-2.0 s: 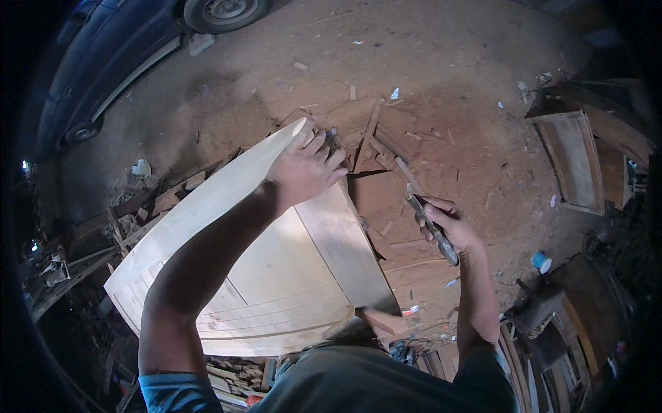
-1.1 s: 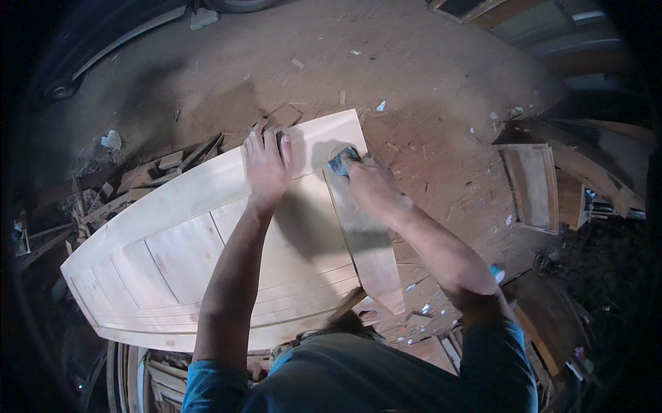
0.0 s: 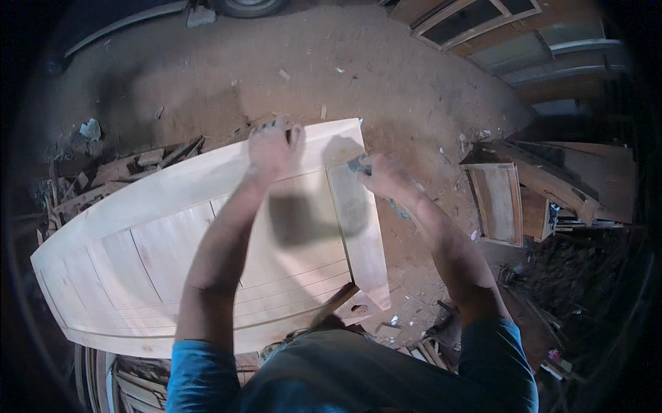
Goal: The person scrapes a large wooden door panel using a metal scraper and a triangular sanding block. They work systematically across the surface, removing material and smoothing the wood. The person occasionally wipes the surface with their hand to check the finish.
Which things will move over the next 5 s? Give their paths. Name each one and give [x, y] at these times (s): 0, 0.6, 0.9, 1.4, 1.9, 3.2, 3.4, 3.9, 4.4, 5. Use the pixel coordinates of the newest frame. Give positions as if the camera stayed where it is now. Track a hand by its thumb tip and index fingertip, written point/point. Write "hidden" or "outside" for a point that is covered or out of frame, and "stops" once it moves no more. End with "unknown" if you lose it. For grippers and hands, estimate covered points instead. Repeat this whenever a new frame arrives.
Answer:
metal scraper with dark handle: [370, 176] [381, 200] [395, 290] [390, 307] [393, 302] [322, 326] [321, 323] [338, 335] [336, 332] [352, 333]
triangular block: [350, 307] [350, 307] [350, 307] [350, 307] [350, 307] [350, 307] [350, 307] [351, 303] [260, 286] [238, 294]
large wooden door panel: [202, 253] [197, 245] [193, 240] [195, 244] [199, 244] [198, 253] [199, 251] [194, 257] stops
left hand: [301, 131]/[281, 127] [260, 134]/[249, 134] [259, 136]/[251, 133] [262, 143]/[258, 136] [271, 143]/[267, 134] [273, 107]/[259, 108] [269, 102]/[256, 101] [331, 311]/[356, 275] [254, 300]/[244, 274] [319, 307]/[320, 288]
right hand: [357, 175]/[360, 165] [367, 195]/[374, 179] [389, 270]/[386, 281] [380, 288]/[382, 303] [384, 288]/[384, 303] [335, 316]/[324, 307] [337, 312]/[325, 303] [353, 323]/[338, 321] [341, 329]/[337, 323] [354, 329]/[363, 319]

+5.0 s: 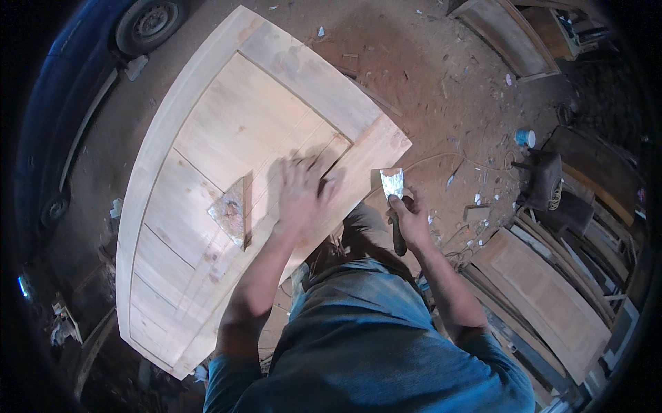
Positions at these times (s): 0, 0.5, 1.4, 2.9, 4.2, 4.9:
metal scraper with dark handle: [395, 204] [394, 190] [363, 162] [375, 143] [358, 154] [352, 145]
left hand: [329, 185]/[315, 160] [348, 168]/[344, 143] [328, 162]/[326, 144] [345, 162]/[337, 151] [325, 170]/[317, 155] [325, 167]/[316, 150]
right hand: [392, 198]/[401, 182] [392, 181]/[397, 166] [367, 175]/[371, 160] [378, 147]/[378, 138] [364, 167]/[356, 142] [361, 157]/[356, 139]

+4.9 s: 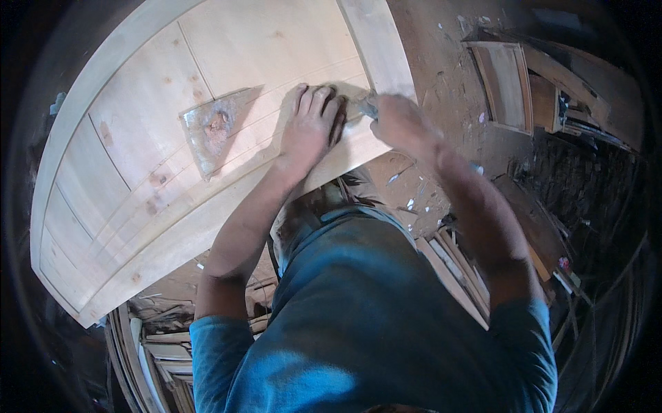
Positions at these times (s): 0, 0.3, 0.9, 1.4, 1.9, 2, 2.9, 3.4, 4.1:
metal scraper with dark handle: [372, 109] [373, 98] [396, 118] [351, 183] [339, 206] [339, 208] [338, 216] [342, 218] [308, 189]
triangular block: [215, 127] [215, 127] [215, 127] [214, 127] [234, 147] [234, 147] [241, 143] [212, 162] [209, 247]
left hand: [339, 118]/[340, 97] [342, 115]/[341, 96] [298, 170]/[281, 148] [250, 164]/[222, 153] [225, 186]/[203, 168] [214, 200]/[192, 182] [240, 157]/[216, 133] [208, 186]/[184, 165] [207, 260]/[181, 250]
right hand: [378, 125]/[377, 105] [385, 108]/[386, 96] [396, 131]/[387, 110] [335, 186]/[337, 156] [325, 212]/[331, 183] [325, 214]/[332, 187] [327, 227]/[338, 201] [335, 227]/[341, 209] [306, 203]/[316, 185]

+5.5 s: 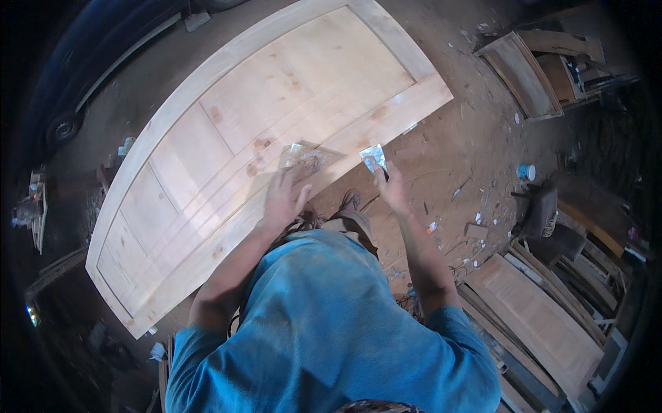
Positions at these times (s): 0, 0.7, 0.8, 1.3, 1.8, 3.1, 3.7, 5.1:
metal scraper with dark handle: [380, 166] [331, 186] [332, 182] [357, 182] [346, 156] [321, 168] [356, 185] [342, 131]
left hand: [309, 187]/[299, 170] [319, 178]/[316, 174] [315, 173]/[315, 166] [316, 175]/[319, 154] [298, 175]/[288, 156] [275, 165]/[279, 160] [294, 146]/[304, 152] [69, 193]/[66, 111]
right hand: [377, 167]/[380, 175] [333, 192]/[337, 195] [334, 187]/[337, 191] [359, 176]/[358, 185] [345, 158]/[356, 160] [323, 166]/[328, 165] [354, 185]/[353, 192] [85, 208]/[63, 114]

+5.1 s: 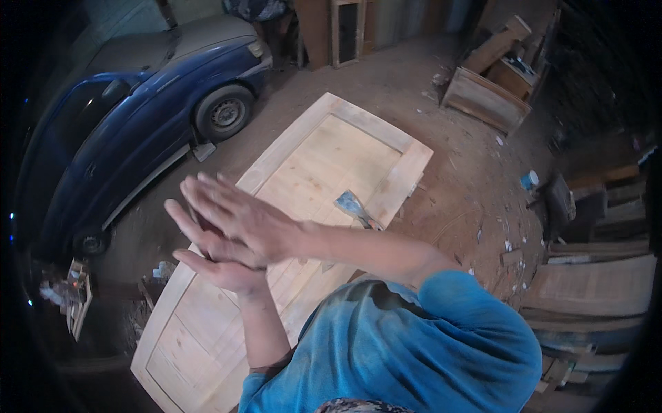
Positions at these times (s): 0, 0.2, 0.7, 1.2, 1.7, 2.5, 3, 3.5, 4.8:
metal scraper with dark handle: [358, 211] [358, 211] [358, 211] [358, 211] [358, 211] [358, 211] [358, 211] [357, 200] [192, 363]
triangular block: hidden [336, 252] [336, 252] [336, 252] [336, 252] [343, 225] [324, 282] [302, 327] outside
left hand: [175, 250]/[180, 187] [175, 267]/[174, 197] [190, 330]/[143, 260] [191, 406]/[134, 360] outside/[156, 387] [287, 328]/[300, 313] [319, 289]/[306, 291] [293, 340]/[291, 337] outside
right hand: [204, 254]/[183, 187] [211, 264]/[181, 183] [227, 330]/[138, 243] [245, 404]/[136, 371] outside/[158, 403] [357, 233]/[338, 208] [338, 288]/[301, 261] [346, 215]/[348, 190] [204, 358]/[207, 353]

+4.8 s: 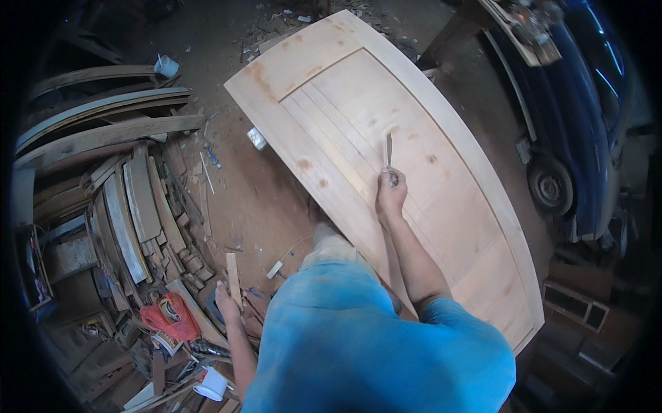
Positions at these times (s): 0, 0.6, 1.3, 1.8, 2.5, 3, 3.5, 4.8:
metal scraper with dark handle: [390, 163] [364, 120] [372, 122] [371, 122] [332, 81] [313, 59] [332, 89] [306, 99]
triangular block: [234, 279] [226, 233] [235, 205] [247, 207] [311, 171] stops
left hand: [219, 281]/[230, 282] [206, 208]/[216, 218] [224, 177]/[225, 184] [236, 177]/[237, 184] [294, 150]/[286, 143] [283, 155]/[278, 149] [274, 148]/[273, 147] [269, 149]/[270, 150]
right hand: [386, 172]/[387, 173] [364, 141]/[363, 144] [363, 142]/[359, 147] [362, 143]/[360, 149] [347, 110]/[349, 102] [329, 87]/[335, 89] [346, 110]/[342, 117] [317, 120]/[322, 120]

